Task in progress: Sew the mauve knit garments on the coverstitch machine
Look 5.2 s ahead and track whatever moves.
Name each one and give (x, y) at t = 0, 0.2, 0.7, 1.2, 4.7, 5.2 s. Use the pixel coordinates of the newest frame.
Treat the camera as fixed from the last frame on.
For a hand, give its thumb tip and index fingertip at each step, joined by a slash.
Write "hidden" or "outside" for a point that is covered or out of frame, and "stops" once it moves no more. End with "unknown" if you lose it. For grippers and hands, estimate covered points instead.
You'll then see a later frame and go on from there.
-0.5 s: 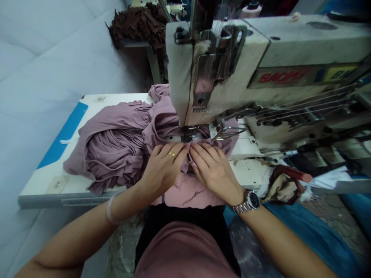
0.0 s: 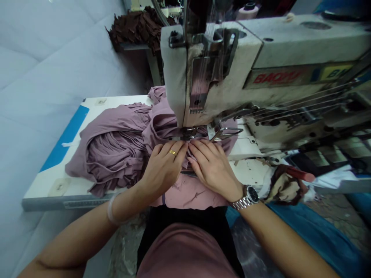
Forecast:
left hand: (181, 159)/(187, 145) (181, 158)/(187, 145) (182, 161)/(187, 154) (185, 155)/(187, 148) unknown
right hand: (191, 160)/(189, 146) (190, 158)/(188, 144) (194, 160)/(189, 154) (193, 149)/(188, 144) (219, 158)/(208, 150) (203, 167)/(196, 151)

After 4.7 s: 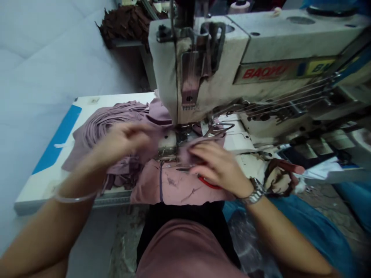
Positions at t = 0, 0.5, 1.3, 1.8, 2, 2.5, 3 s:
right hand: (213, 154)/(203, 147) (199, 164)/(191, 149) (193, 163)/(186, 151) (189, 163)/(186, 150) (189, 158)/(185, 145) (190, 155)/(184, 143) (189, 155)/(183, 147)

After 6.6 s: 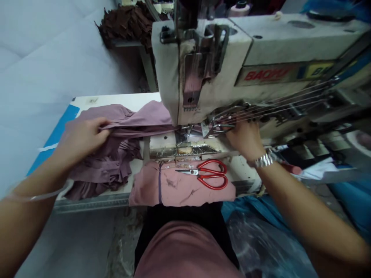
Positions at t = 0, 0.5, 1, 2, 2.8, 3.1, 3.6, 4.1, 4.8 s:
mauve knit garment: (154, 121) (161, 128) (160, 124) (159, 125) (159, 127) (159, 126) (159, 127) (162, 129) (159, 125)
right hand: (222, 124)/(225, 122) (280, 148)/(251, 155) (220, 161)/(217, 154) (194, 163)/(189, 149) (188, 162)/(184, 149) (188, 161)/(185, 147) (188, 155)/(183, 141) (188, 158)/(184, 151) (188, 144)/(184, 141)

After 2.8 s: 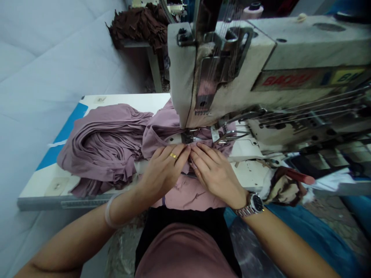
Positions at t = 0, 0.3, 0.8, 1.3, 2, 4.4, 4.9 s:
left hand: (181, 162)/(189, 148) (180, 162)/(189, 148) (181, 159)/(187, 146) (186, 161)/(189, 155) (179, 153)/(187, 146) (134, 127)/(137, 122) unknown
right hand: (194, 166)/(190, 152) (194, 165)/(192, 151) (194, 159)/(190, 144) (194, 162)/(190, 155) (195, 148)/(190, 144) (272, 156)/(280, 162) (287, 154)/(286, 156)

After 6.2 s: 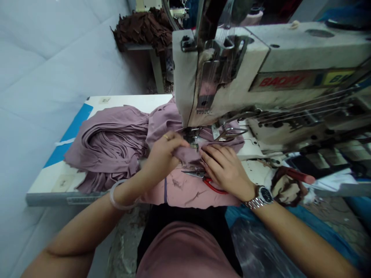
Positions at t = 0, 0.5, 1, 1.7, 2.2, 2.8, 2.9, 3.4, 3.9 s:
left hand: (173, 150)/(187, 146) (181, 160)/(189, 150) (182, 161)/(190, 148) (184, 158)/(190, 145) (184, 159)/(190, 152) (188, 153)/(190, 146) (187, 151)/(189, 146) (185, 151)/(190, 145) (147, 120)/(146, 117)
right hand: (204, 164)/(199, 153) (203, 164)/(198, 150) (200, 163)/(192, 151) (196, 160)/(192, 146) (198, 159)/(192, 150) (196, 152)/(191, 144) (198, 151)/(192, 143) (200, 154)/(191, 143) (217, 162)/(209, 148)

